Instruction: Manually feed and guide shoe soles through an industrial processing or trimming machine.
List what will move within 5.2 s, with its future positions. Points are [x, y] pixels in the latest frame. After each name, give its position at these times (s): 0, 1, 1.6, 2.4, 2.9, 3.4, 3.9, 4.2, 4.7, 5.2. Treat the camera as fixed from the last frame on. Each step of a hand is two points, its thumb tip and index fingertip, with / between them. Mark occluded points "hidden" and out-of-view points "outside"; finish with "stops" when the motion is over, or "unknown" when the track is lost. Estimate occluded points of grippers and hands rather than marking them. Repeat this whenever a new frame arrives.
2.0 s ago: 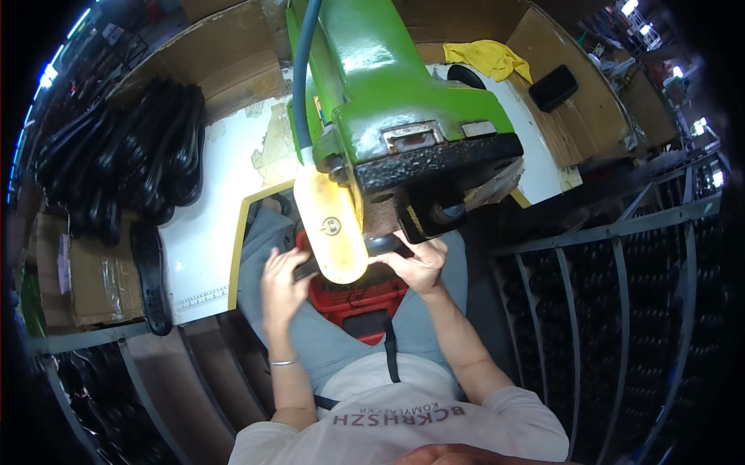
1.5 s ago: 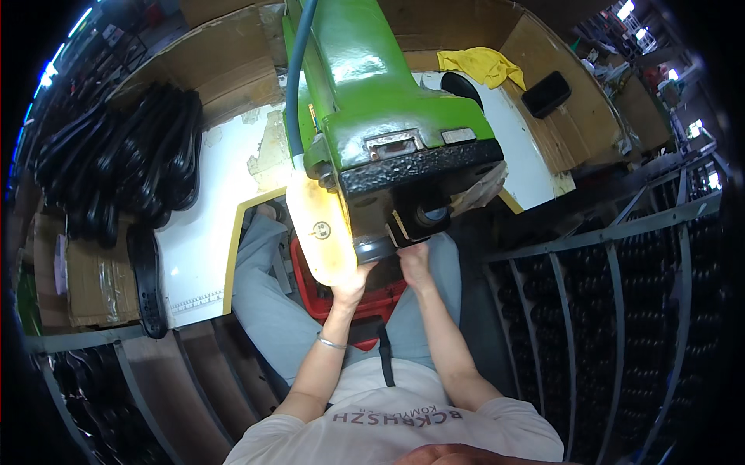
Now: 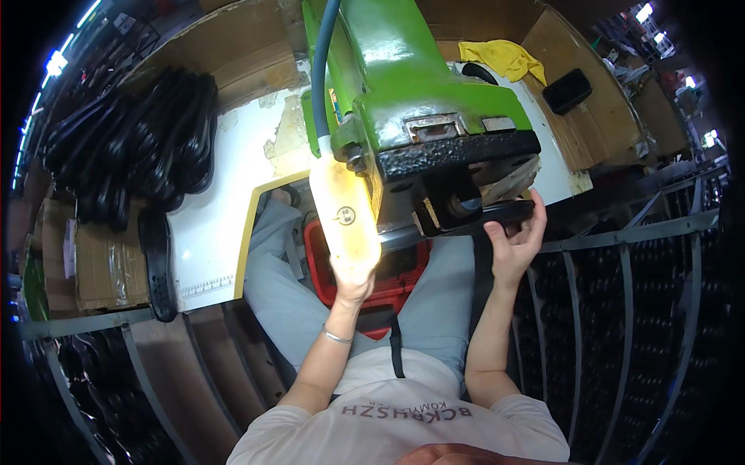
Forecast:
black shoe sole: [448, 224] [409, 230] [432, 84] hidden hidden hidden hidden hidden hidden hidden
black shoe sole: [157, 263] [157, 263] [155, 253] [225, 300] [398, 234] [322, 245] [389, 231] [396, 233] [389, 230] [331, 250]
left hand: [370, 254]/[354, 234] [348, 267]/[336, 248] [173, 284]/[151, 276] [261, 329]/[237, 317] [362, 260]/[347, 238] [295, 267]/[284, 251] [369, 240]/[363, 227] [388, 237]/[376, 231] [335, 253]/[313, 237] [311, 275]/[297, 263]
right hand: [483, 222]/[532, 191] [457, 221]/[499, 185] [432, 114]/[438, 95] [430, 187]/[431, 178] [460, 224]/[494, 190] [388, 234]/[418, 204] [387, 231]/[399, 214] [415, 232]/[424, 212] [451, 229]/[491, 195] [384, 247]/[406, 215]

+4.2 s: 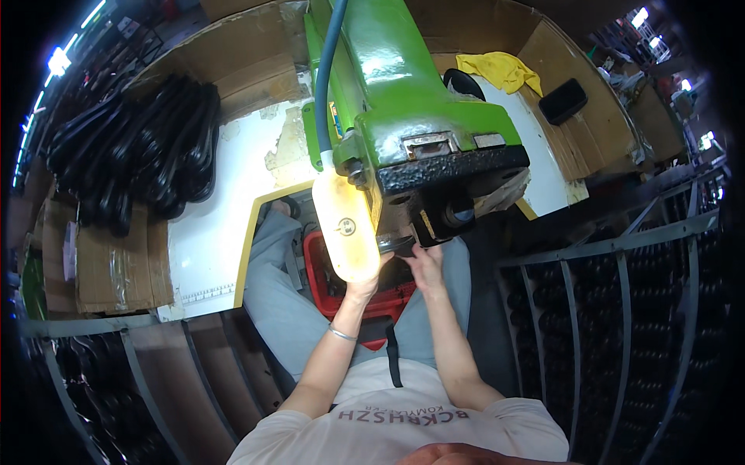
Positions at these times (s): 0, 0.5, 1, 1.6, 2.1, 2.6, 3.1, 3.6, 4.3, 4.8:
black shoe sole: [393, 245] [389, 242] [332, 261] [393, 248] [399, 244] [396, 291] [489, 112] [467, 82] stops
black shoe sole: hidden hidden hidden hidden hidden hidden [194, 190] [375, 268] [341, 254] [347, 249]
left hand: [386, 249]/[374, 243] [333, 264]/[312, 248] [310, 286]/[296, 273] [399, 254]/[378, 241] [330, 276]/[312, 254] [299, 268]/[294, 250] [184, 248]/[168, 241] [331, 306]/[313, 286] [310, 279]/[297, 261] [346, 261]/[342, 244]
right hand: [413, 244]/[421, 224] [448, 241]/[487, 207] [382, 258]/[404, 227] [415, 245]/[415, 234] [434, 240]/[466, 222] [437, 303]/[428, 266] [500, 127]/[502, 108] [459, 237]/[467, 202] [417, 236]/[440, 207] [379, 250]/[403, 225]

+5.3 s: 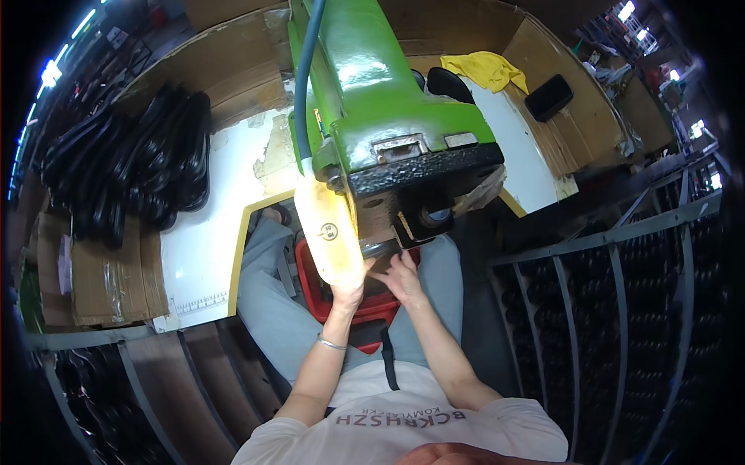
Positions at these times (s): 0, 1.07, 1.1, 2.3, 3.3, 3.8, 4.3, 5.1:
black shoe sole: [377, 248] [326, 259] [326, 259] [327, 262] [380, 249] [401, 243] [367, 269] [497, 96]
left hand: [369, 257]/[356, 248] [303, 286]/[283, 275] [310, 284]/[289, 273] [291, 289]/[277, 288] [373, 256]/[358, 245] [364, 268]/[339, 248] [318, 316]/[309, 304] [306, 288]/[303, 285]
right hand: [394, 254]/[394, 238] [400, 258]/[424, 230] [410, 256]/[436, 229] [375, 258]/[391, 233] [383, 251]/[391, 228] [463, 230]/[487, 222] [396, 261]/[418, 232] [481, 110]/[483, 110]

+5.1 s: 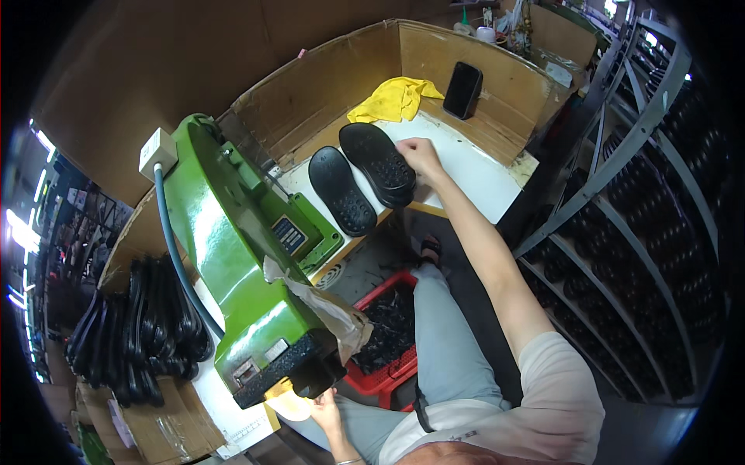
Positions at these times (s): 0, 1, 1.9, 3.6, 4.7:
black shoe sole: [376, 159] hidden [292, 211] stops
black shoe sole: hidden [135, 325] [300, 405] [368, 338] [375, 328]
left hand: [328, 385]/[324, 384] [160, 320]/[148, 318] [274, 438]/[267, 434] [337, 377]/[318, 374] [368, 342]/[355, 341]
right hand: [399, 149]/[402, 146] [482, 338]/[480, 334] [504, 379]/[505, 371] [402, 300]/[416, 256] [380, 329]/[376, 312]

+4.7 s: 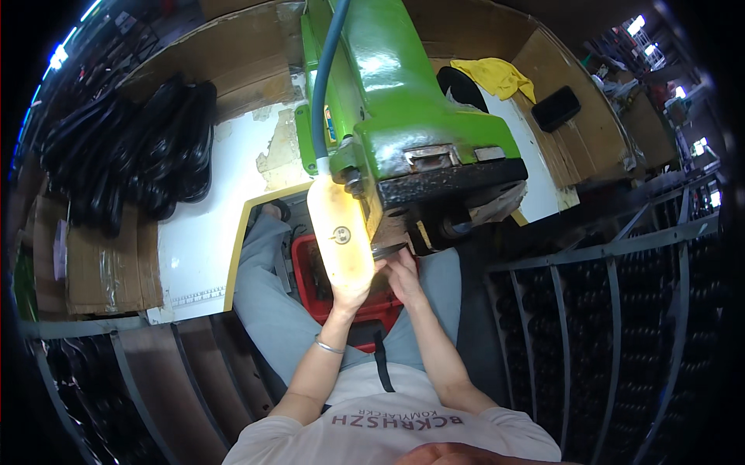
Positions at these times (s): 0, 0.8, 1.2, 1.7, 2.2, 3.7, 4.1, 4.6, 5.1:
black shoe sole: [385, 251] [376, 255] [398, 245] hidden hidden hidden hidden [379, 285] [399, 286]
left hand: [376, 260]/[364, 252] [317, 274]/[301, 259] [358, 263]/[344, 251] [330, 256]/[330, 260] [374, 348]/[366, 353] [316, 334]/[318, 339] [333, 313]/[333, 318] [383, 313]/[382, 259] [366, 301]/[350, 263]
right hand: [386, 255]/[388, 238] [437, 244]/[470, 214] [450, 237]/[477, 211] [447, 247]/[448, 237] [411, 249]/[413, 250] [381, 242]/[383, 243] [375, 255]/[376, 257] [391, 305]/[384, 303] [440, 309]/[459, 269]

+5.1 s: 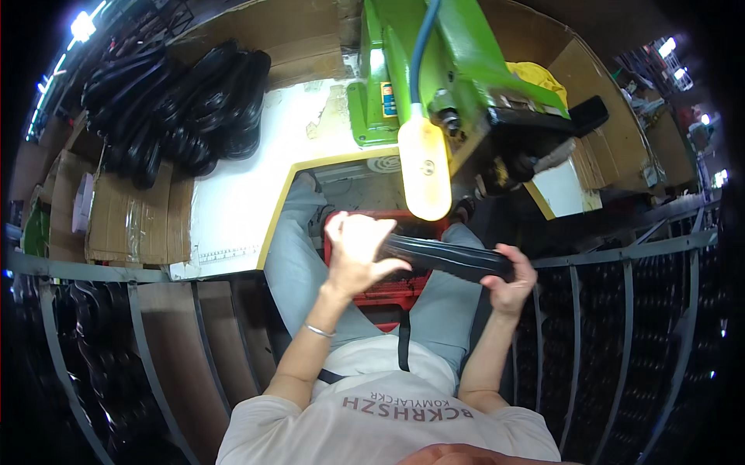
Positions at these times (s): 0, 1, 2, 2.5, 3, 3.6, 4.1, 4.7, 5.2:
black shoe sole: [440, 256] [450, 222] [376, 230] [427, 226] [435, 229] [400, 227] [465, 118] [451, 88] hidden
black shoe sole: hidden hidden hidden hidden hidden hidden hidden [240, 97] [198, 117]
left hand: [404, 269]/[395, 229] [433, 229]/[412, 209] [321, 241]/[311, 233] [405, 237]/[393, 214] [416, 242]/[394, 222] [334, 260]/[324, 242] [351, 227]/[348, 220] [225, 147]/[212, 134] [202, 168]/[179, 155]
right hand: [476, 282]/[496, 246] [503, 213]/[518, 198] [426, 230]/[455, 205] [422, 231]/[437, 207] [485, 227]/[505, 223] [427, 230]/[459, 202] [475, 139]/[485, 115] [463, 117]/[464, 104] [440, 182]/[445, 171]

